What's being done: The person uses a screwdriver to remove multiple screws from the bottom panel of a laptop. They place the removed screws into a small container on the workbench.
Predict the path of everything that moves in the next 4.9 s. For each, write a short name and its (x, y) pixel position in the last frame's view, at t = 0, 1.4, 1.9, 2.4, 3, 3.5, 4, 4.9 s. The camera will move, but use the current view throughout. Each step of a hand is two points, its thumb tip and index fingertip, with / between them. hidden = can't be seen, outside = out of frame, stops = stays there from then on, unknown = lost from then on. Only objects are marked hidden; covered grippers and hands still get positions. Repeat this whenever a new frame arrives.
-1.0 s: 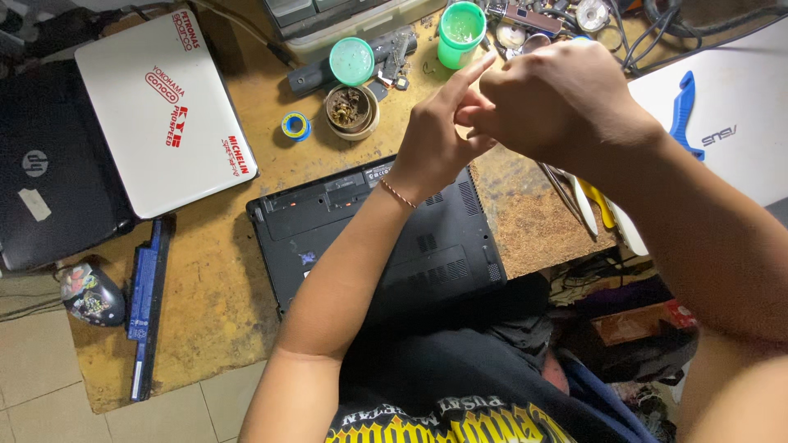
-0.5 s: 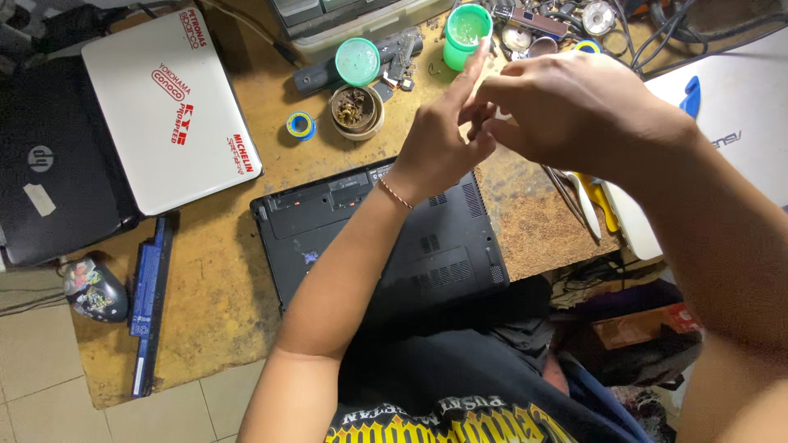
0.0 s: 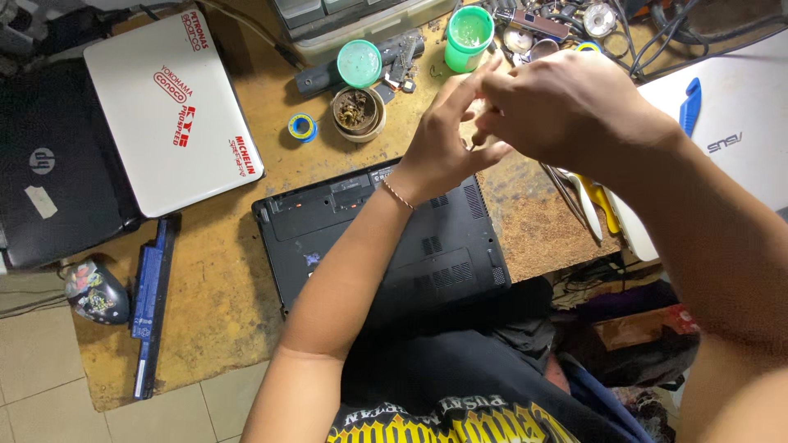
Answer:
screwdriver with red and black handle: (483, 128) (491, 144) (395, 225) (413, 214) (435, 220) (515, 130) (504, 120) (479, 109)
left hand: (510, 146)/(495, 58) (273, 213)/(277, 212) (246, 243)/(250, 239) (321, 236)/(312, 234) (363, 240)/(358, 231) (441, 159)/(437, 121) (456, 155)/(462, 136) (496, 116)/(470, 48)
right hand: (486, 114)/(508, 110) (497, 154)/(509, 130) (403, 228)/(408, 218) (418, 216)/(428, 203) (437, 223)/(447, 206) (520, 131)/(538, 127) (510, 122)/(525, 108) (485, 103)/(490, 73)

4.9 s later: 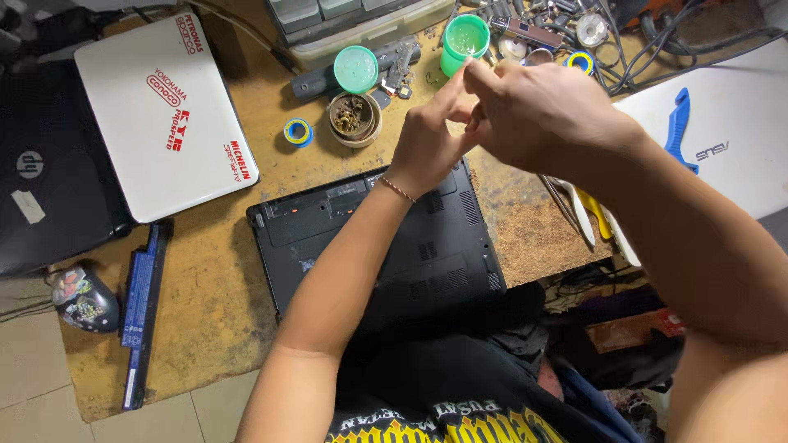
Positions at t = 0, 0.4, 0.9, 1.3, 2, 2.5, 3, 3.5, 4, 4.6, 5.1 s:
screwdriver with red and black handle: (475, 121) hidden hidden hidden hidden hidden (479, 117) (472, 131) (480, 122) (471, 138) (461, 142)
left hand: (492, 127)/(467, 61) (495, 116)/(478, 46) (504, 126)/(492, 40) (502, 129)/(491, 46) (506, 137)/(502, 64) (501, 127)/(484, 49) (493, 122)/(475, 44) (487, 145)/(478, 74) (481, 133)/(487, 130) (476, 182)/(456, 143) (471, 184)/(456, 150)
right hand: (481, 115)/(486, 86) (492, 112)/(501, 89) (472, 105)/(496, 103) (475, 100)/(522, 119) (465, 108)/(510, 118) (458, 115)/(500, 94) (477, 117)/(503, 112) (464, 119)/(528, 126) (482, 114)/(506, 111) (481, 132)/(493, 129) (478, 136)/(498, 135)

